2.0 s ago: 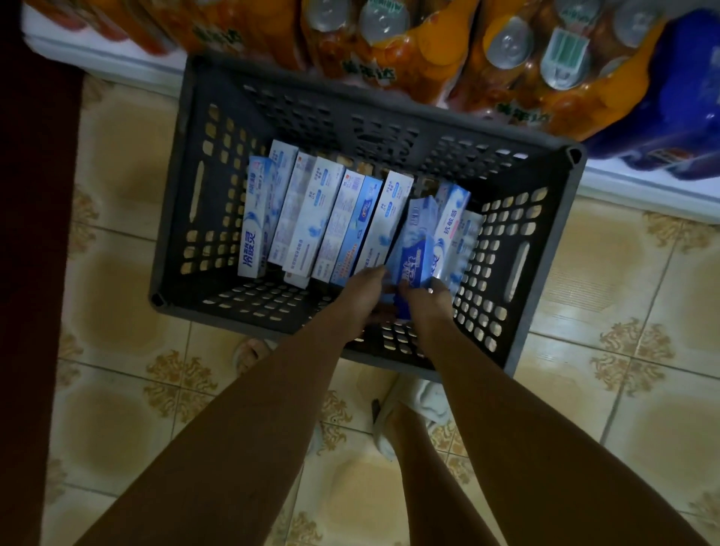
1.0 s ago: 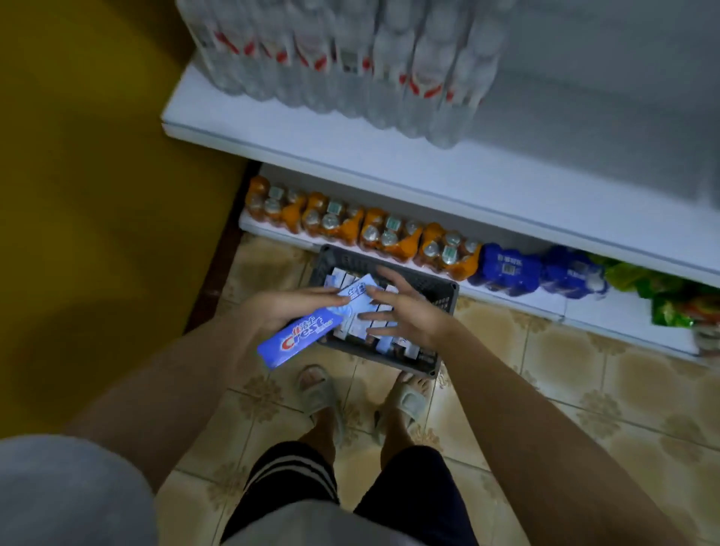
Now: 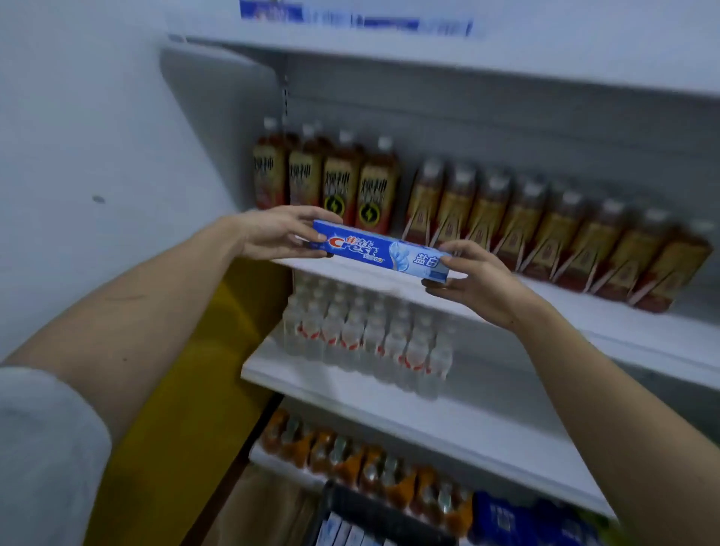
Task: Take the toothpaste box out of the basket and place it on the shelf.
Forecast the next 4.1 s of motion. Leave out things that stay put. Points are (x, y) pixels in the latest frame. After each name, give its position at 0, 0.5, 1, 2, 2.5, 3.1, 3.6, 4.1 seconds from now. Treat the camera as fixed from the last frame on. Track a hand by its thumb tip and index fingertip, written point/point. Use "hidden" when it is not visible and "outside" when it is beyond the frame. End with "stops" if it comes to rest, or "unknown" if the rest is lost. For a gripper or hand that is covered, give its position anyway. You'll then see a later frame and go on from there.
blue Crest toothpaste box: (380, 251) (429, 40) outside (421, 34) (420, 30) (420, 30) hidden hidden
left hand: (325, 233)/(341, 220) (346, 51)/(359, 10) outside (380, 28)/(380, 12) outside (333, 50)/(355, 83) (315, 294)/(337, 305) (338, 441)/(351, 453)
right hand: (443, 256)/(445, 249) (516, 39)/(518, 24) outside (479, 34)/(483, 24) outside (491, 61)/(469, 66) (389, 306)/(376, 305) (398, 457)/(392, 456)

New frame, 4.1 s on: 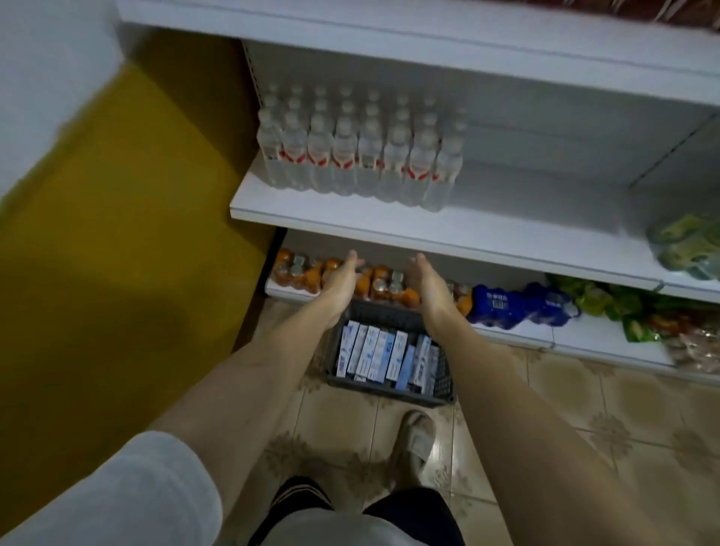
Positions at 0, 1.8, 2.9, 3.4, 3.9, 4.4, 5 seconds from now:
blue Crest toothpaste box: (382, 356) (384, 359) (401, 344) (395, 316) (392, 257) outside hidden
left hand: (353, 250)/(366, 263) (380, 372)/(378, 375) (401, 350)/(395, 343) (389, 309)/(391, 325) (371, 255)/(368, 260) outside unknown
right hand: (418, 253)/(410, 257) (393, 349)/(390, 330) (417, 310)/(416, 318) (427, 291)/(421, 295) (442, 238)/(436, 241) outside outside

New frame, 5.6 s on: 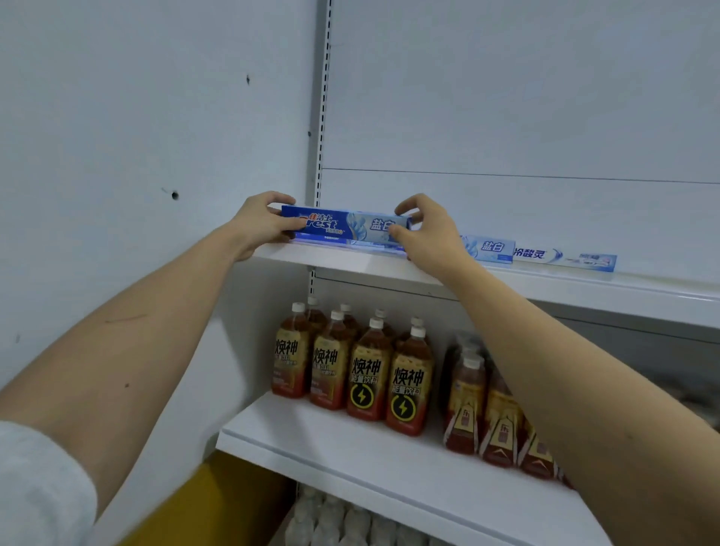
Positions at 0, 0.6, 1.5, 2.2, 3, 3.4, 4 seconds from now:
blue Crest toothpaste box: (344, 226) (322, 230) stops
left hand: (307, 218)/(295, 205) (300, 227)/(288, 211) (332, 265)/(328, 276) outside outside outside outside
right hand: (394, 224)/(398, 212) (369, 236)/(359, 220) (461, 306)/(439, 297) outside outside outside outside

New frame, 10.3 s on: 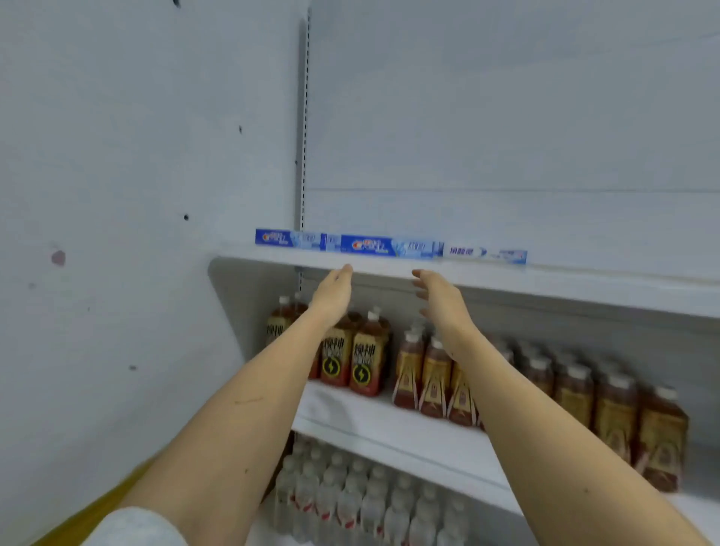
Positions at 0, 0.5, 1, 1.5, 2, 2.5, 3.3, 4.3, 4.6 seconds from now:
left hand: (346, 266)/(343, 271) (304, 494)/(310, 497) outside outside outside outside outside outside outside
right hand: (421, 279)/(410, 275) (351, 530)/(345, 529) outside outside outside outside outside outside outside

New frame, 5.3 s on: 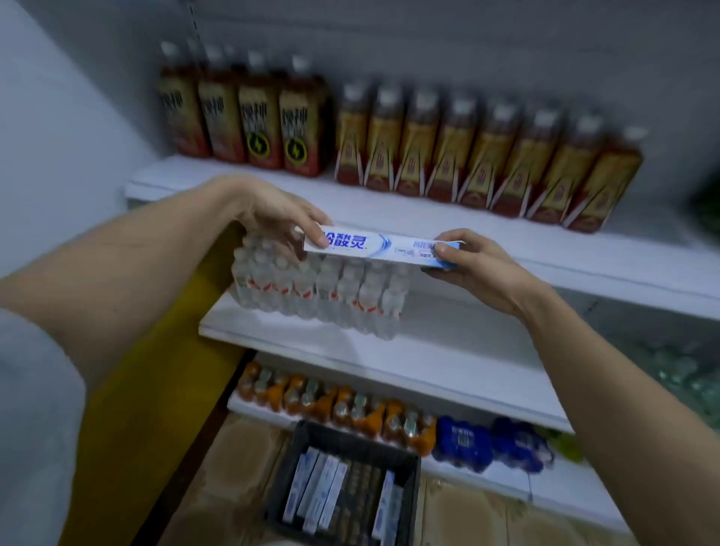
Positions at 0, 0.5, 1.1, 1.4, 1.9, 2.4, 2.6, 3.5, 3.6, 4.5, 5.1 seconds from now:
white Lengsuanling toothpaste box: (382, 247) outside outside outside outside outside outside outside outside outside hidden
left hand: (323, 251)/(333, 247) outside outside outside outside outside outside outside outside outside (271, 290)/(285, 289)
right hand: (436, 248)/(437, 249) outside outside outside outside outside outside outside outside outside (328, 289)/(317, 291)

